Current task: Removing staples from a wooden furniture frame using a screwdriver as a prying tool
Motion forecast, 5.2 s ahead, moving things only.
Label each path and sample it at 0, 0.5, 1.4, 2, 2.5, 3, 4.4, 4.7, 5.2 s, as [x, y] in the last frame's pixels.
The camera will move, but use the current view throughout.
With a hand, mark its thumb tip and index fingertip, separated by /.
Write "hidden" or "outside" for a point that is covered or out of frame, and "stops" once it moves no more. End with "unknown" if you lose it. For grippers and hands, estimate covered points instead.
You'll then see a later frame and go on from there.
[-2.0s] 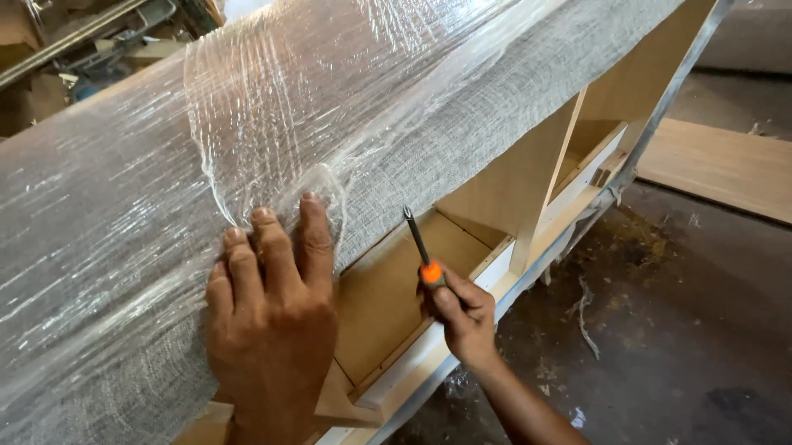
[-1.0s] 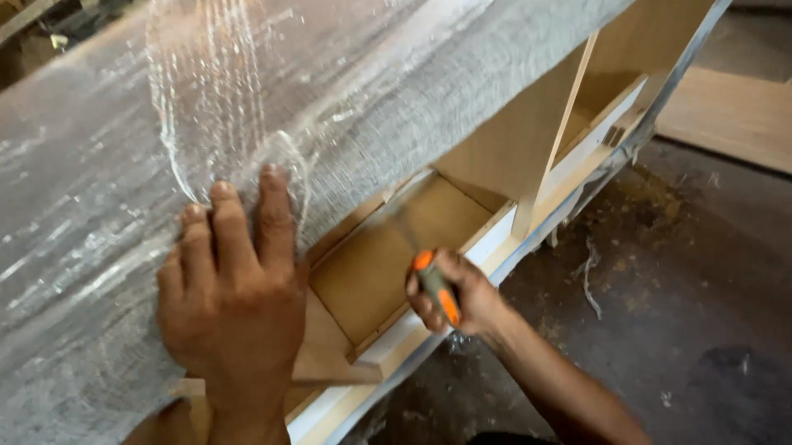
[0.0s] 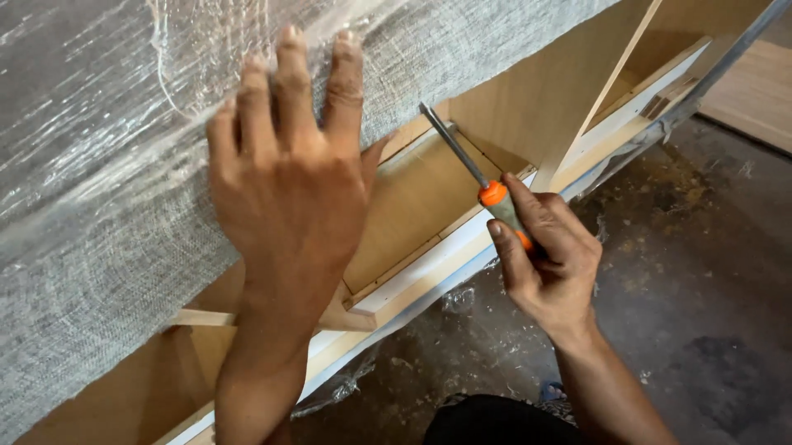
screwdriver with orange and grey handle: [490, 192] [495, 189] [484, 195] [450, 175] [448, 179] [446, 187] [507, 217] [517, 201] [502, 187]
left hand: [396, 115]/[343, 29] [324, 73]/[343, 36] [319, 80]/[337, 40] [326, 81]/[338, 33] [316, 81]/[337, 37] [320, 89]/[336, 38] [334, 68]/[349, 30] [388, 100]/[413, 79] [408, 115]/[396, 83]
right hand: [496, 224]/[514, 181] [502, 221]/[519, 177] [491, 222]/[482, 198] [450, 202]/[457, 163] [449, 206]/[456, 168] [465, 213]/[429, 195] [519, 245]/[496, 233] [524, 236]/[518, 204] [506, 220]/[523, 176]

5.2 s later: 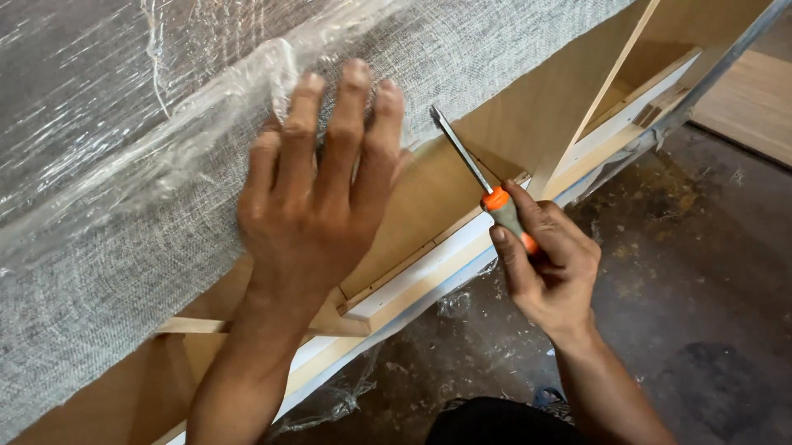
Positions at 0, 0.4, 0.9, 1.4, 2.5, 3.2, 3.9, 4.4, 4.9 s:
screwdriver with orange and grey handle: [494, 198] [499, 199] [465, 194] [447, 194] [581, 182] [575, 315] [560, 216] [516, 190] [528, 193]
left hand: [398, 127]/[387, 96] [336, 88]/[360, 61] [341, 88]/[356, 69] [343, 93]/[360, 64] [360, 98]/[379, 55] [450, 88]/[478, 79] [422, 123]/[423, 69] [381, 126]/[397, 80] [375, 120]/[395, 76]
right hand: [498, 231]/[515, 187] [504, 232]/[525, 194] [477, 225]/[453, 202] [461, 215]/[425, 197] [600, 192]/[553, 207] [578, 305]/[574, 316] [570, 246]/[566, 211] [519, 224]/[543, 178] [533, 229]/[558, 182]

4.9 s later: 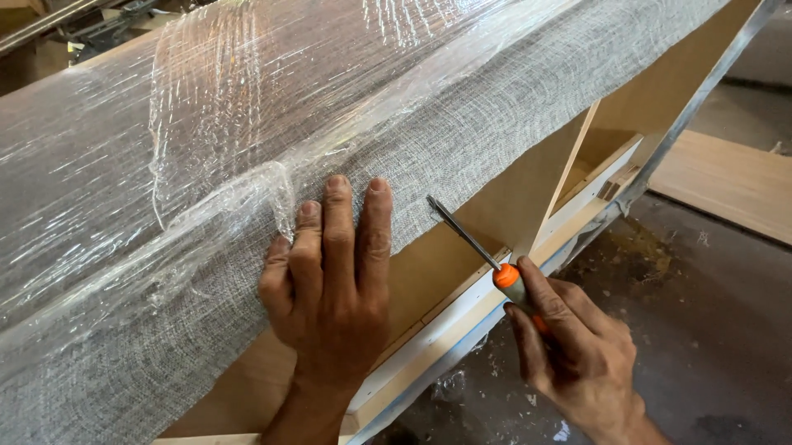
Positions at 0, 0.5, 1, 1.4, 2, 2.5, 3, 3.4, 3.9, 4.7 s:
screwdriver with orange and grey handle: [504, 274] [502, 273] [502, 271] [491, 273] [452, 258] [459, 265] [454, 263] [452, 268] [451, 267] [480, 274]
left hand: [358, 219]/[375, 182] [359, 218]/[372, 180] [356, 226]/[371, 180] [354, 221]/[368, 181] [377, 224]/[383, 189] [374, 229]/[383, 191] [366, 237]/[381, 194] [365, 240]/[383, 195] [361, 235]/[384, 195] [377, 221]/[394, 193]
right hand: [513, 308]/[529, 264] [515, 310]/[527, 263] [514, 309]/[526, 260] [504, 304]/[497, 273] [455, 280]/[456, 244] [462, 290]/[465, 253] [457, 289]/[462, 251] [456, 295]/[458, 257] [458, 299]/[452, 261] [487, 293]/[481, 308]

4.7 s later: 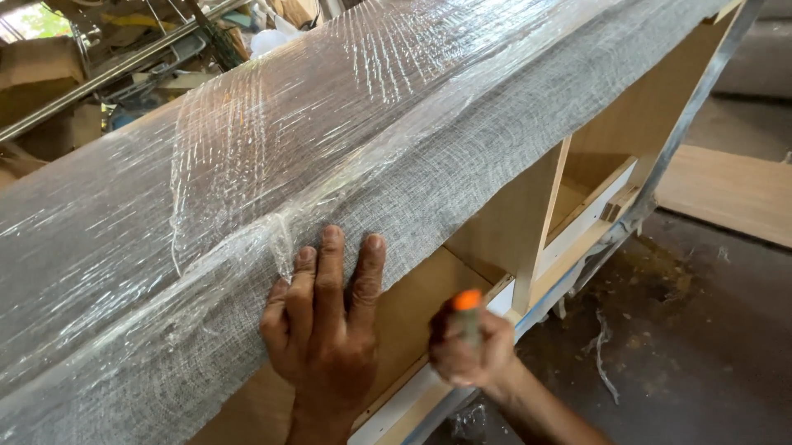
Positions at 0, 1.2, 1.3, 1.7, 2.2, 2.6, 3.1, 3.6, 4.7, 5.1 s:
screwdriver with orange and grey handle: [467, 302] [497, 286] [498, 287] [496, 286] [479, 286] [455, 278] [452, 291] [491, 282] [500, 273] [489, 276]
left hand: [359, 260]/[372, 235] [370, 265]/[379, 244] [369, 266]/[378, 244] [362, 269]/[374, 245] [367, 277]/[374, 247] [359, 272]/[375, 246] [353, 274]/[375, 246] [361, 271]/[376, 248] [370, 267]/[382, 245] [369, 267]/[378, 247]
right hand: [474, 320]/[468, 335] [504, 317]/[516, 273] [503, 317]/[516, 273] [504, 314]/[518, 274] [491, 310]/[473, 289] [453, 299]/[462, 265] [463, 316]/[444, 308] [495, 282]/[460, 305] [508, 304]/[520, 264] [498, 298]/[490, 297]

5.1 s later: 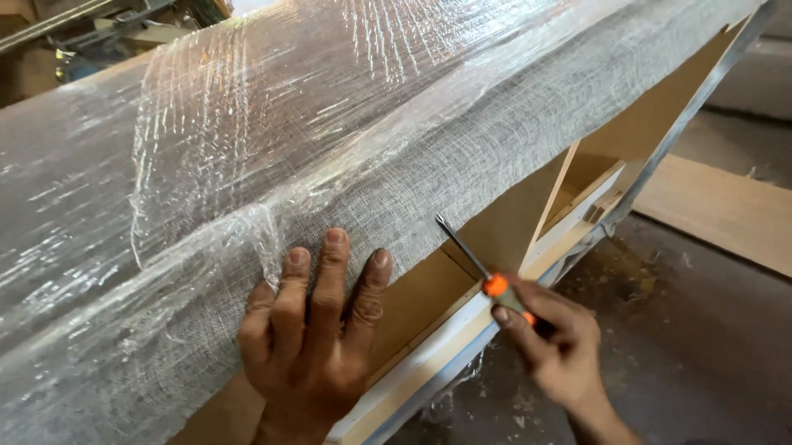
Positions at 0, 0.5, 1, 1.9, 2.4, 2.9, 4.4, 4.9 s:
screwdriver with orange and grey handle: [494, 284] [469, 284] [502, 284] [521, 283] [477, 278] [476, 268] [593, 353] [574, 310]
left hand: [371, 274]/[384, 252] [378, 276]/[388, 258] [372, 276]/[387, 256] [369, 279]/[379, 258] [378, 275]/[387, 260] [375, 274]/[387, 262] [508, 237]/[513, 240] [497, 248]/[452, 179]
right hand: [503, 309]/[494, 306] [476, 307]/[473, 273] [508, 311]/[513, 273] [524, 304]/[545, 276] [491, 300]/[467, 279] [475, 290]/[485, 255] [620, 368]/[572, 368] [587, 342]/[584, 300]

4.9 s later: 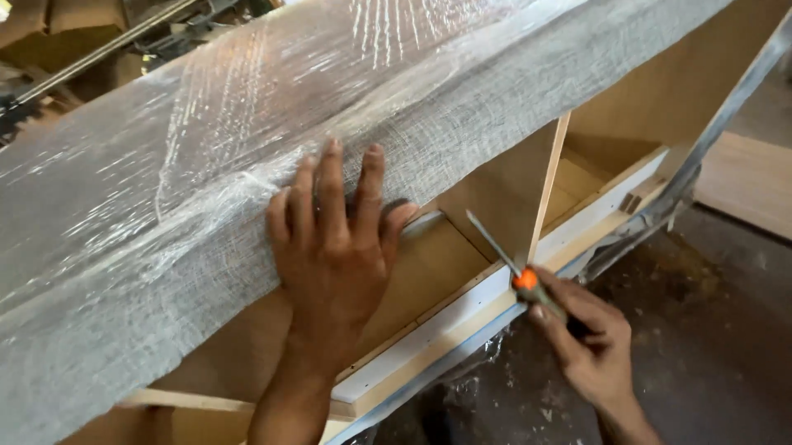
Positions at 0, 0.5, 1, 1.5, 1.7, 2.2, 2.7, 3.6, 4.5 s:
screwdriver with orange and grey handle: [525, 278] [483, 240] [466, 243] [451, 231] [453, 234] [496, 240] [442, 268] [461, 238] [464, 236]
left hand: [410, 208]/[373, 148] [392, 189]/[362, 152] [381, 186]/[356, 151] stops
right hand: [532, 308]/[536, 270] [489, 268]/[505, 229] [479, 265]/[468, 244] [453, 252]/[463, 222] [452, 256]/[467, 225] [483, 267]/[497, 236] [462, 275]/[447, 282] [464, 262]/[477, 230] [461, 259]/[473, 228]

